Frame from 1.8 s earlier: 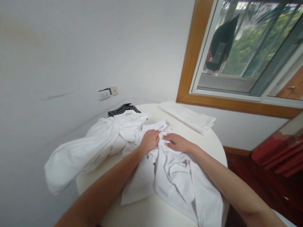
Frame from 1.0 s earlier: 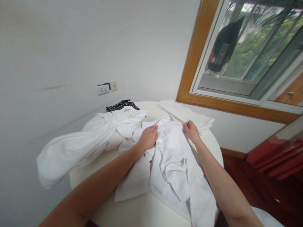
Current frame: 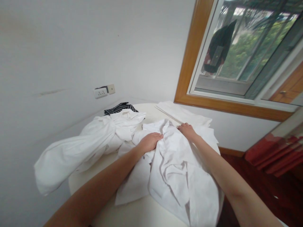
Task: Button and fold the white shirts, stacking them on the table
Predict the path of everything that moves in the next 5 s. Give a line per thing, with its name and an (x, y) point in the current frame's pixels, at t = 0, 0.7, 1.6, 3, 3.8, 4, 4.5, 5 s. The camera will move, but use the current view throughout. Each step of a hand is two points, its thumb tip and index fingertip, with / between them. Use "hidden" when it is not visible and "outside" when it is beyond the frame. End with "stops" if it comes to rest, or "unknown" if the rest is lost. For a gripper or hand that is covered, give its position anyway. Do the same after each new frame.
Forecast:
white button-up shirt: (172, 164) (172, 164) (173, 162) (169, 165) (169, 167) (168, 165) stops
left hand: (160, 141)/(165, 140) (159, 141)/(164, 140) (160, 139)/(165, 134) (156, 125)/(154, 122) (144, 124)/(141, 125) (139, 120)/(136, 118) (139, 125)/(134, 125) (137, 123)/(136, 122)
right hand: (179, 130)/(179, 130) (200, 110)/(199, 110) (191, 120)/(191, 117) (161, 132)/(161, 128) (165, 134)/(165, 129) (166, 134)/(165, 128) (166, 134)/(166, 129) (166, 134)/(163, 131)

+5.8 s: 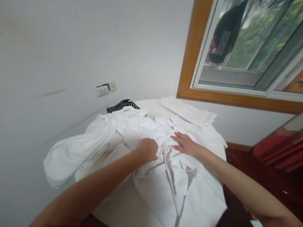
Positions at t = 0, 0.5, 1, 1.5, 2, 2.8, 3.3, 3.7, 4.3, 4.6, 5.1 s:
white button-up shirt: (170, 161) (173, 164) (172, 163) (172, 166) (173, 167) (172, 166) (171, 164) (171, 166) (170, 164) (170, 165) (170, 168)
left hand: (156, 158)/(154, 154) (174, 138)/(171, 144) (161, 142)/(163, 135) (156, 158)/(163, 146) (165, 136)/(165, 136) (162, 123)/(163, 124) (159, 122)/(158, 122) (160, 121)/(162, 118) (162, 129)/(161, 124) (163, 129)/(162, 123) (162, 128)/(162, 128)
right hand: (173, 145)/(172, 137) (175, 148)/(170, 140) (180, 163)/(177, 159) (197, 174)/(199, 175) (181, 130)/(180, 133) (175, 126)/(173, 125) (175, 122)/(173, 121) (176, 123)/(173, 123) (174, 114)/(173, 113) (169, 128)/(168, 126) (170, 127)/(168, 126)

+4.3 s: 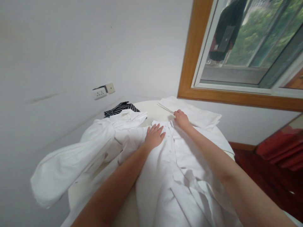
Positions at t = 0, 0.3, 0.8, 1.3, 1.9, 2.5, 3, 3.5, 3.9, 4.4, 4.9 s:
right hand: (177, 117)/(175, 115) (172, 131)/(171, 129) (172, 131)/(170, 129) (170, 128)/(170, 126) (170, 128)/(170, 129) (171, 127)/(170, 127) (170, 128)/(169, 128) stops

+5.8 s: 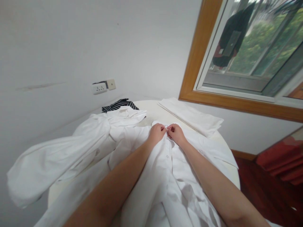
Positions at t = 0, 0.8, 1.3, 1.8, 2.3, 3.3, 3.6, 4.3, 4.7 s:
right hand: (168, 131)/(167, 130) (168, 130)/(167, 130) (169, 131)/(167, 130) (168, 129)/(167, 131) (169, 129)/(168, 131) (172, 131)/(167, 131) (172, 132)/(167, 132) (177, 128)/(176, 130) (171, 133)/(173, 130)

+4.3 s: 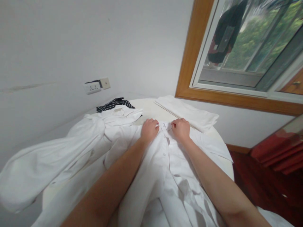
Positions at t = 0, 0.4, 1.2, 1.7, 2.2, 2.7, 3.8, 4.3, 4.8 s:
white button-up shirt: (169, 172) (168, 171) (167, 166) stops
left hand: (158, 126)/(158, 125) (162, 131)/(160, 128) (158, 127)/(161, 126) (159, 132)/(161, 130) (159, 132)/(162, 130) (159, 129)/(162, 129) (162, 130)/(161, 130) (162, 129)/(160, 130) (161, 127)/(160, 130)
right hand: (173, 125)/(172, 127) (168, 130)/(169, 128) (170, 122)/(168, 122) (167, 126)/(165, 129) (163, 132)/(167, 130) (167, 133)/(166, 131) (166, 129)/(164, 129) (166, 127)/(164, 127) (164, 129)/(162, 130)

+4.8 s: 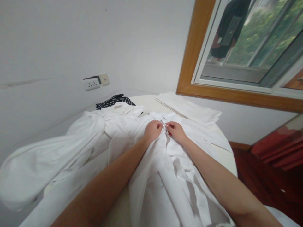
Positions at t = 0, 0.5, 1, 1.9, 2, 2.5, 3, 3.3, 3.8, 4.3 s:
right hand: (166, 126)/(163, 127) (166, 126)/(163, 127) (166, 128)/(164, 126) (165, 127)/(163, 127) (166, 126)/(164, 127) (166, 126)/(165, 128) (165, 124)/(165, 128) (165, 124)/(165, 128) (167, 125)/(165, 128) (169, 127)/(169, 123)

